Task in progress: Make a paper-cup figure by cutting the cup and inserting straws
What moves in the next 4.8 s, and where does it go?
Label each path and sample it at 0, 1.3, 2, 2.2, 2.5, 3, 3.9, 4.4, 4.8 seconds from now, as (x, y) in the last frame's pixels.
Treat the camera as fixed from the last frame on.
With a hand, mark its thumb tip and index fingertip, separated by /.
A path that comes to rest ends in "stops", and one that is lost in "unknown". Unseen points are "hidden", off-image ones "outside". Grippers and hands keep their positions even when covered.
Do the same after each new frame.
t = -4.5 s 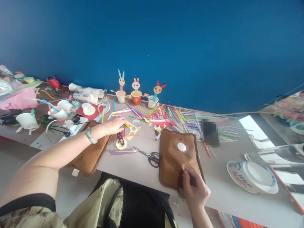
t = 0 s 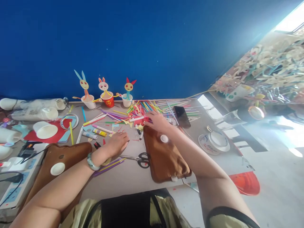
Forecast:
yellow paper scraps: (139, 127) (140, 107) (141, 110) (132, 117) (136, 108) (133, 113) (131, 106) (129, 111) (129, 102)
right hand: (144, 122)/(143, 115) (140, 111)/(143, 113) (141, 111)/(142, 115) (132, 114)/(133, 116) (135, 109)/(135, 110) (136, 112)/(134, 114) (128, 108)/(132, 107) (130, 115)/(129, 115) (122, 106)/(125, 106)

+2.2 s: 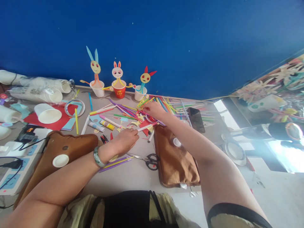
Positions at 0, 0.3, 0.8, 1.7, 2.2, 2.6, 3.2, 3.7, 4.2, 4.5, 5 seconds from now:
yellow paper scraps: (143, 112) (148, 103) (144, 108) (145, 101) (142, 106) (145, 96) (142, 106) (143, 110) (136, 116) (140, 111) (147, 113)
left hand: (136, 140)/(135, 141) (136, 140)/(135, 140) (136, 140)/(135, 141) (136, 140)/(135, 140) (136, 140)/(135, 140) (136, 140)/(136, 140) (137, 125)/(131, 113) (129, 120)/(128, 113) stops
right hand: (144, 109)/(144, 112) (147, 104)/(147, 106) (149, 108)/(145, 109) (142, 102)/(147, 102) (142, 110)/(141, 110) (137, 100)/(140, 100) (133, 112)/(138, 110) (144, 110)/(142, 111) (141, 115)/(139, 116) (142, 108)/(145, 108) (150, 110)/(149, 108)

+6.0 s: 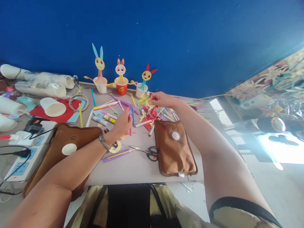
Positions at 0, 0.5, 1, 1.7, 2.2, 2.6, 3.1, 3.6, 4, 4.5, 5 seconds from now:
yellow paper scraps: (151, 106) (145, 111) (148, 109) (153, 116) (154, 122) (156, 119) (198, 152) (243, 188) hidden hidden hidden
left hand: (131, 117)/(130, 107) (131, 117)/(130, 107) (131, 117)/(131, 107) (131, 117)/(130, 107) (131, 116)/(130, 106) (131, 117)/(130, 106) (134, 121)/(136, 112) (135, 114)/(136, 103) (111, 116)/(110, 111) (98, 154)/(104, 140) (113, 136)/(117, 127)
right hand: (149, 103)/(152, 103) (148, 115)/(148, 114) (148, 111)/(149, 110) (154, 120)/(157, 117) (154, 122)/(149, 121) (156, 117)/(155, 119) unknown

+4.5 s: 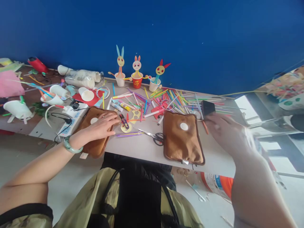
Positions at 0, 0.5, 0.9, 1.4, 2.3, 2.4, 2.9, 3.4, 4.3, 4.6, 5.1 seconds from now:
left hand: (114, 131)/(120, 122) (127, 119)/(131, 112) (122, 101)/(127, 95) (126, 102)/(130, 96) (136, 107)/(137, 109) (136, 107)/(136, 109) (131, 100)/(134, 102) (122, 90)/(124, 90) (124, 116)/(125, 116) (123, 125)/(125, 128) (126, 104)/(128, 102)

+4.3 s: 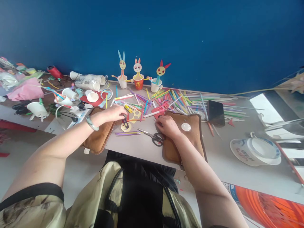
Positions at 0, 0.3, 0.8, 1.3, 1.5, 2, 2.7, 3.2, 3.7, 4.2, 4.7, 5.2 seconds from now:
red paper piece: (158, 112) (158, 112) (158, 112) (158, 112) (158, 112) (158, 112) (158, 112) (165, 107) (165, 96) (166, 81) (183, 101) (183, 101)
white marker with black cap: hidden hidden hidden hidden hidden hidden (165, 120) (165, 119) (157, 109) stops
left hand: (124, 116)/(126, 117) (123, 124)/(125, 127) (127, 104)/(129, 103) (129, 105)/(132, 105) (133, 98)/(137, 96) (135, 98)/(137, 99) (151, 106)/(149, 105) (160, 112)/(164, 108) unknown
right hand: (158, 123)/(157, 124) (158, 123)/(157, 125) (157, 123)/(156, 124) (157, 123)/(157, 125) (157, 123)/(157, 124) (158, 123)/(157, 125) (171, 124)/(167, 124) (168, 122)/(166, 120) (162, 125)/(164, 122) (165, 123)/(163, 122) (165, 123)/(163, 122) (164, 121)/(163, 118)

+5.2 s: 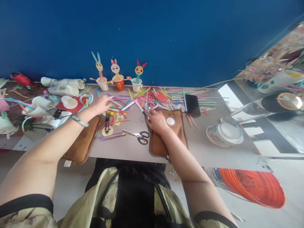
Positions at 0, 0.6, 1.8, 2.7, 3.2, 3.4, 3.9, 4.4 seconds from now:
bundle of purple and yellow straws: (113, 136) (113, 136) (122, 109) (132, 112) (131, 118) stops
left hand: (110, 104)/(113, 102) (103, 117)/(107, 115) (120, 114)/(121, 115) (133, 115)/(135, 117) (133, 119)/(134, 121) (133, 120)/(134, 122) stops
right hand: (148, 119)/(146, 115) (147, 118)/(146, 117) (137, 117)/(137, 116) (132, 105)/(134, 110) (131, 107)/(131, 110) (131, 107)/(131, 111) (129, 107)/(129, 115) (131, 107)/(130, 115)

